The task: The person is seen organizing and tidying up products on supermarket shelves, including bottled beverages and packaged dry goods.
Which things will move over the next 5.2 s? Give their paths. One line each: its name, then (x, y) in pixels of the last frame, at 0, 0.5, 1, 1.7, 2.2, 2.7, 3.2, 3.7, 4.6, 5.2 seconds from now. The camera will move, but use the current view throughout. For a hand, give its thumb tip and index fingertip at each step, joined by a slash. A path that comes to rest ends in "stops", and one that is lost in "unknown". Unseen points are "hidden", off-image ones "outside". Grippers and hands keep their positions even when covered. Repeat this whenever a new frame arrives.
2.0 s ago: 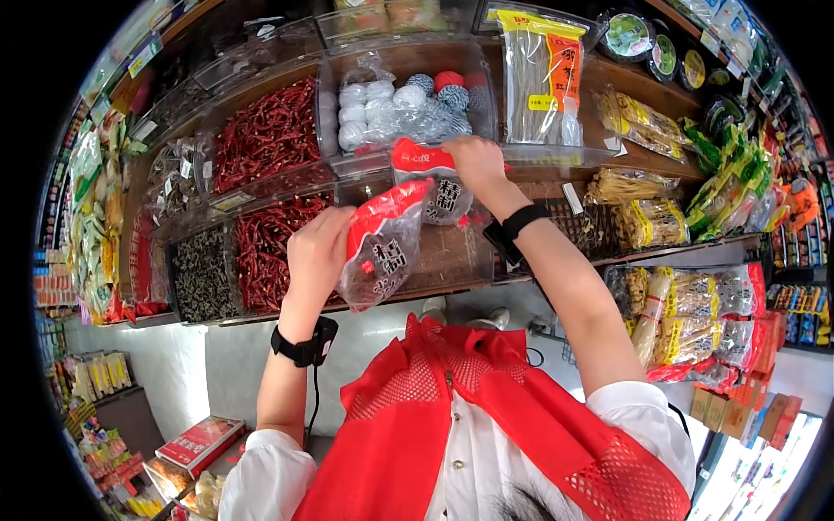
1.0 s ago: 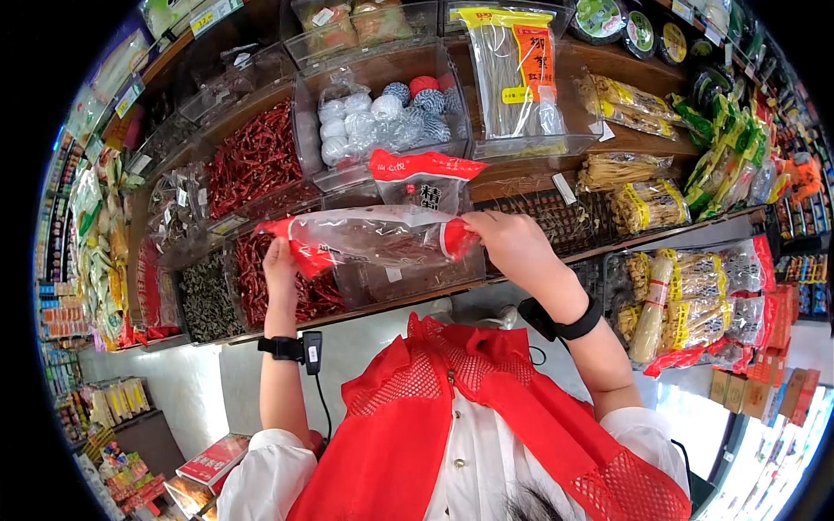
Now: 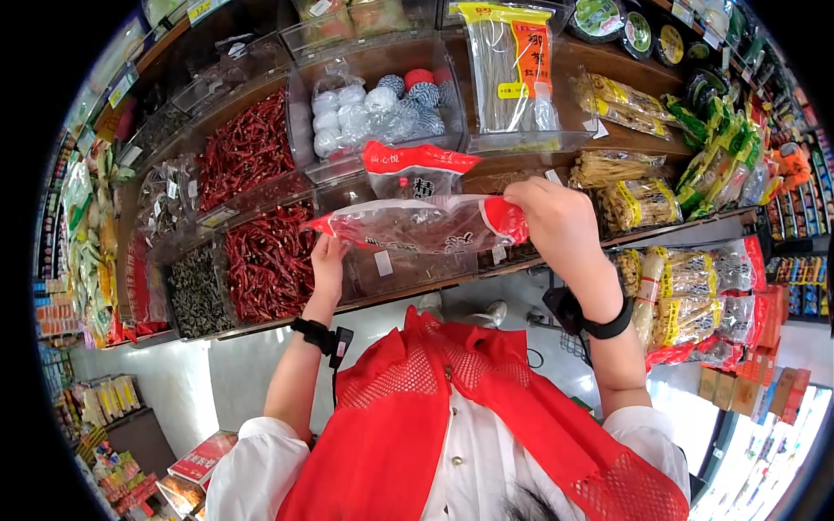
red-topped clear bag of starch noodle sheets: (417, 224) (405, 234) (371, 201) (353, 213) (357, 200) (346, 201) (343, 203) (409, 142) stops
red-topped clear bag of starch noodle sheets: (420, 177) (420, 177) (420, 177) (405, 185) (410, 214) (393, 231) (417, 200) (421, 198) (445, 150) (445, 150)
left hand: (336, 232)/(347, 229) (310, 224)/(317, 225) (314, 165)/(315, 163) (302, 180)/(304, 178) (322, 159)/(323, 159) (327, 168)/(331, 158) (370, 239)/(366, 227) (422, 252)/(412, 257) (437, 144)/(444, 120) (638, 247)/(658, 236)
right hand: (524, 200)/(512, 193) (506, 227)/(500, 218) (449, 227)/(448, 219) (428, 158)/(432, 153) (440, 186)/(434, 178) (394, 184)/(396, 179) (418, 154)/(422, 154) (446, 179)/(447, 148) (576, 261)/(586, 245) (674, 337)/(678, 344)

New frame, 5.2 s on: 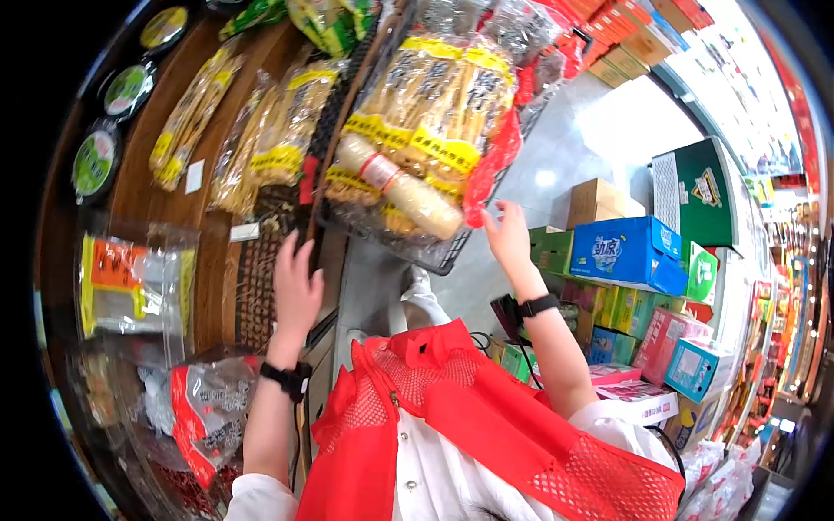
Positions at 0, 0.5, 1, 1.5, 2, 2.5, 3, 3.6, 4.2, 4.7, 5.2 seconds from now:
red-topped clear bag of starch noodle sheets: (482, 189) (484, 196) (490, 203) (489, 200) (510, 198) (529, 182) (481, 215) (298, 390) (227, 520) outside (262, 511)
left hand: (318, 272)/(309, 240) (417, 223)/(434, 185) (396, 223)/(416, 182) (402, 210)/(416, 170) (454, 174)/(455, 126) (461, 166)/(460, 128) (456, 224)/(439, 215) (232, 414)/(236, 398) outside outside (287, 512)/(277, 510)
right hand: (478, 215)/(495, 205) (478, 219)/(483, 229) (492, 214)/(500, 230) (507, 182)/(505, 197) (489, 229)/(500, 243) (520, 223)/(534, 237) (544, 223)/(555, 210) (354, 368)/(366, 344) (169, 497)/(169, 497) outside outside/(205, 520)

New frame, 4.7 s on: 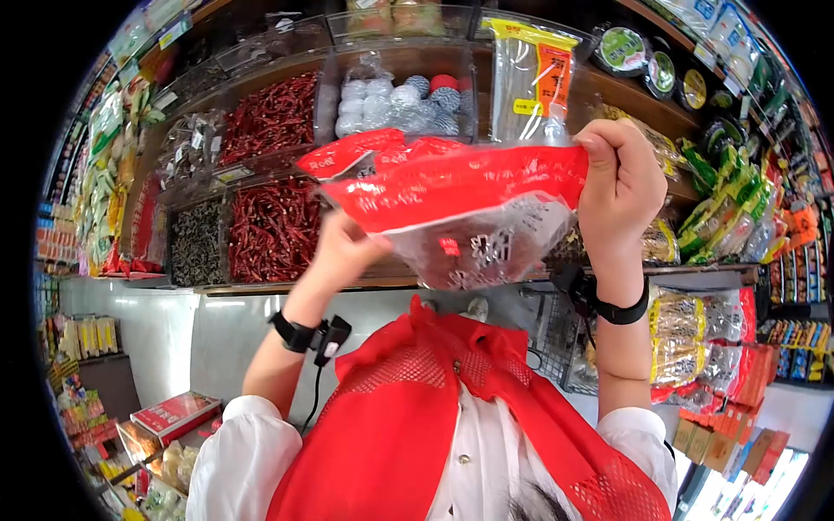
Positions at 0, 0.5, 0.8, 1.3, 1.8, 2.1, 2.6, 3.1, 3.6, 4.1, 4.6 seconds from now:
red-topped clear bag of starch noodle sheets: (469, 215) (474, 227) (474, 210) (475, 167) (420, 200) (417, 202) (419, 192) (420, 182) (421, 184) (431, 183) (443, 195)
left hand: (389, 224)/(391, 197) (412, 249)/(405, 233) (411, 227)/(403, 222) (451, 248)/(451, 221) (371, 223)/(386, 234) (370, 227)/(380, 235) (368, 209)/(369, 223) (378, 213)/(397, 216) (380, 232)/(388, 215) (370, 259)/(385, 212) (381, 225)/(381, 212)
right hand: (579, 130)/(586, 136) (584, 159)/(585, 166) (566, 146)/(570, 151) (566, 51)/(552, 53) (478, 224)/(476, 222) (480, 224)/(477, 226) (482, 220)/(486, 223) (481, 196)/(477, 202) (455, 233)/(448, 223) (495, 210)/(475, 200) (476, 244)/(473, 210)

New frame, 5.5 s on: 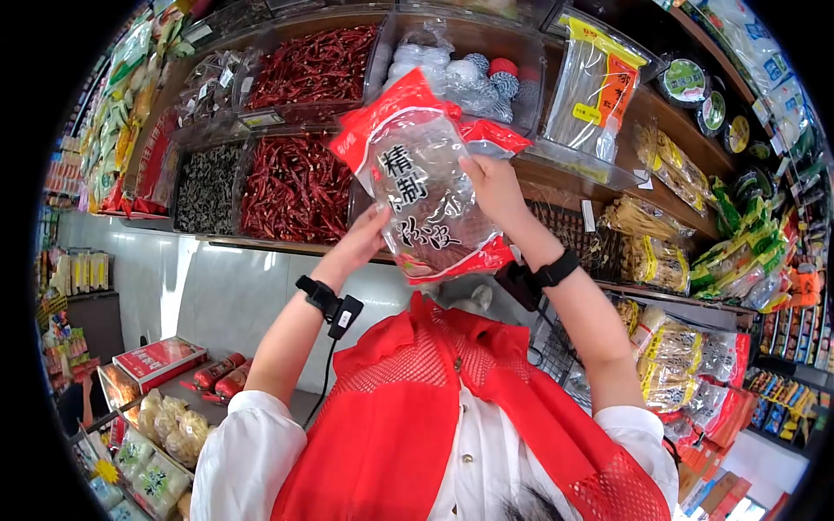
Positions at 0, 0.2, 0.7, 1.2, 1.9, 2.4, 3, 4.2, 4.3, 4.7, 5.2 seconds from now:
red-topped clear bag of starch noodle sheets: (424, 182) (413, 187) (420, 172) (435, 180) (424, 173) (411, 184) (408, 180) (411, 178) (407, 172) stops
left hand: (387, 201)/(402, 198) (395, 212)/(414, 203) (389, 183)/(428, 182) (400, 188)/(418, 187) (386, 182)/(380, 166) (359, 171)/(356, 170) (365, 158)/(349, 139) (376, 130)/(377, 127) (374, 121)/(373, 120) (371, 121)/(372, 117) (365, 125)/(370, 122)
right hand: (457, 163)/(461, 161) (440, 157)/(444, 159) (475, 185)/(470, 179) (470, 214)/(477, 186) (459, 184)/(470, 184) (436, 194)/(442, 194) (436, 208)/(443, 204) (387, 209)/(395, 216) (385, 199)/(394, 207) (379, 227)/(381, 218) (383, 203)/(384, 202)

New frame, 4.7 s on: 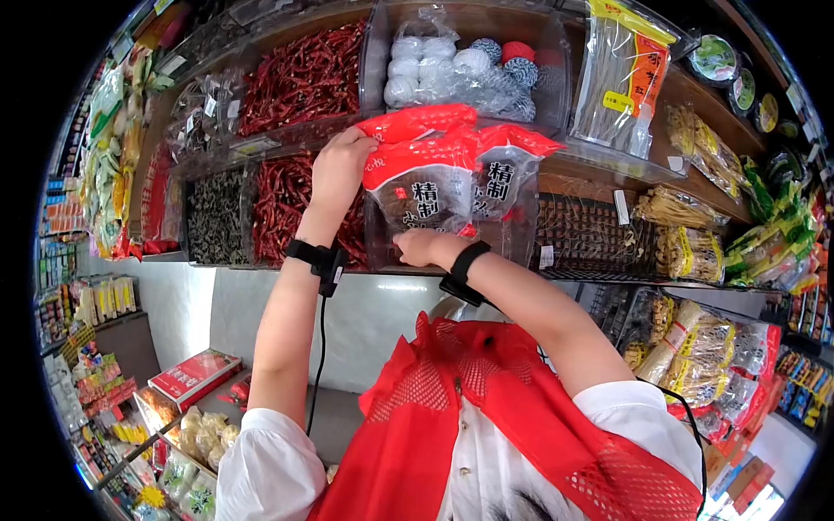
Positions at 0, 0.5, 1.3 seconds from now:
left hand: (371, 145)/(371, 140) (365, 151)/(369, 146) (397, 190)/(385, 145)
right hand: (400, 249)/(401, 238) (400, 224)/(402, 221) (449, 168)/(456, 118)

